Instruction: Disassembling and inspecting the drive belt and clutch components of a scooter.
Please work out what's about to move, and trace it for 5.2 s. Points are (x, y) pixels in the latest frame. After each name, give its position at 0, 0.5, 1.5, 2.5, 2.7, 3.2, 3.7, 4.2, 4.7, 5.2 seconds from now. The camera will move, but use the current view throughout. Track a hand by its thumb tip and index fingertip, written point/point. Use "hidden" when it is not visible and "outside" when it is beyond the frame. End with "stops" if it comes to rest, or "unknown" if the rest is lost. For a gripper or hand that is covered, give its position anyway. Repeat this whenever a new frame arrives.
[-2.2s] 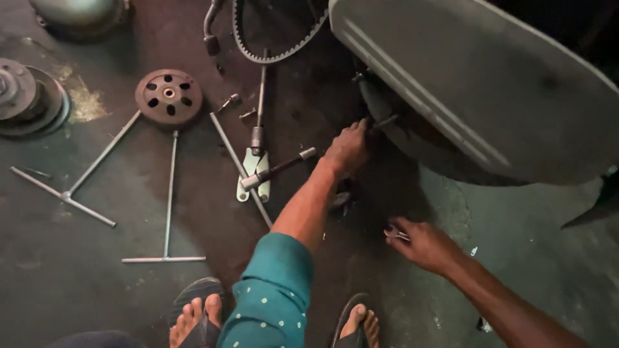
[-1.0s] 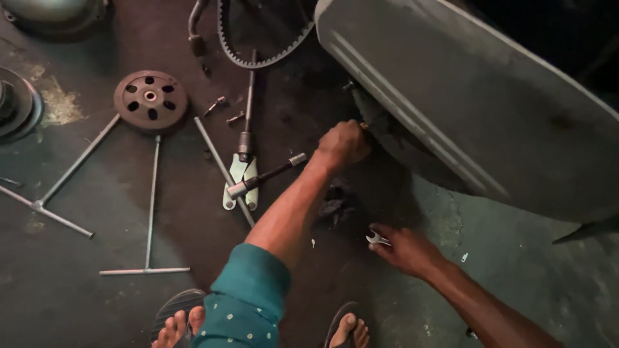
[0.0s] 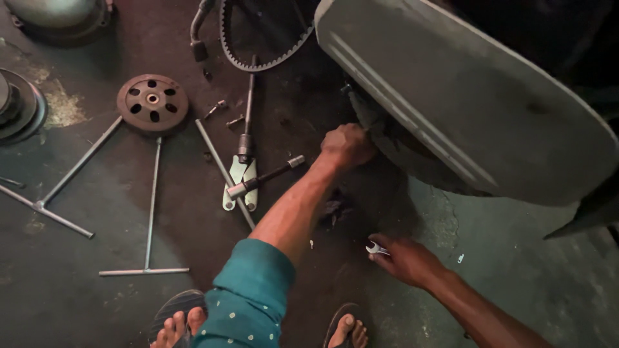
orange-handled screwdriver: (367, 134) (357, 133) (351, 140) (351, 141) (348, 142) (348, 141) (349, 140) (346, 141) hidden hidden
silver open-ended wrench: (381, 250) (400, 200) hidden hidden hidden (361, 175) (354, 177) (387, 189) hidden hidden
left hand: (374, 141)/(367, 137) (362, 149)/(357, 143) (349, 159)/(343, 151) (348, 160)/(343, 157) (348, 158)/(343, 154) (348, 158)/(342, 155) (348, 154)/(346, 152) (346, 159)/(339, 146) (350, 164)/(345, 152) (350, 153)/(345, 151)
right hand: (372, 257)/(371, 237) (391, 201)/(393, 208) (426, 159)/(437, 141) (389, 161)/(384, 163) (414, 163)/(392, 155) (358, 179)/(350, 178) (352, 187)/(360, 184) (395, 170)/(382, 169) (372, 164)/(358, 162) (365, 169)/(353, 171)

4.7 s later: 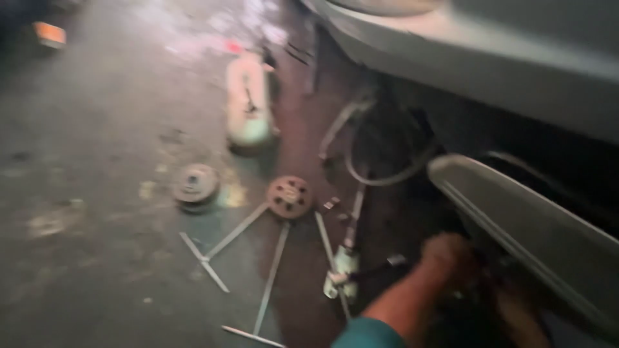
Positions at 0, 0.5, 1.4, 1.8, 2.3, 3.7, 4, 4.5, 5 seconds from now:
silver open-ended wrench: hidden hidden (524, 307) (503, 307) (484, 306) (479, 285) (488, 292) (476, 274) (504, 302)
left hand: (469, 267)/(463, 254) (468, 256)/(461, 253) (463, 265)/(460, 253) (466, 255)/(458, 249) (459, 259)/(458, 254) (464, 255)/(458, 254) (458, 260)/(454, 253) (465, 260)/(458, 256) (461, 257)/(456, 247)
right hand: (494, 271)/(476, 266) (486, 275)/(471, 276) (551, 279)/(537, 281) (557, 273)/(543, 272) (480, 294)/(481, 297) (488, 272)/(478, 274) (502, 268)/(493, 267) (498, 263)/(488, 259) (509, 277)/(492, 279)

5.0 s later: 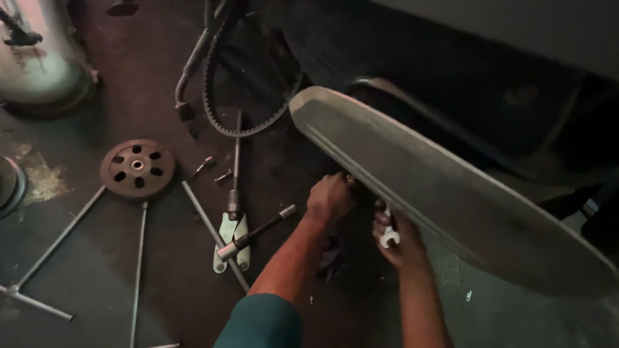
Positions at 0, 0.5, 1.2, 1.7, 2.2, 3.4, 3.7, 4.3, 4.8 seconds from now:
silver open-ended wrench: (389, 225) (390, 222) (399, 228) (358, 215) (383, 223) (360, 209) (367, 217) (405, 221) (366, 210)
right hand: (391, 202)/(377, 207) (406, 192)/(393, 195) (409, 200)/(395, 204) (373, 196)/(368, 194) (389, 203)/(379, 208) (371, 197)/(371, 194) (373, 205)/(362, 208) (411, 193)/(402, 193) (367, 202)/(368, 199)

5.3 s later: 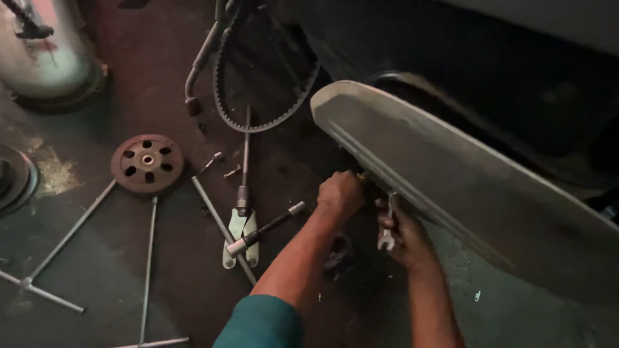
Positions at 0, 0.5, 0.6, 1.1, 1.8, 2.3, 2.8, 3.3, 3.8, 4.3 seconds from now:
silver open-ended wrench: (389, 221) (381, 216) (385, 220) (370, 203) (396, 220) (374, 222) (397, 223) (378, 221) (405, 227) (413, 224)
right hand: (395, 198)/(378, 205) (395, 189)/(382, 193) (396, 192)/(380, 197) (388, 190)/(378, 184) (399, 189)/(389, 193) (390, 210)/(382, 211) (403, 198)/(388, 199) (385, 202)/(377, 202) (411, 201)/(395, 206) (422, 193)/(410, 198)

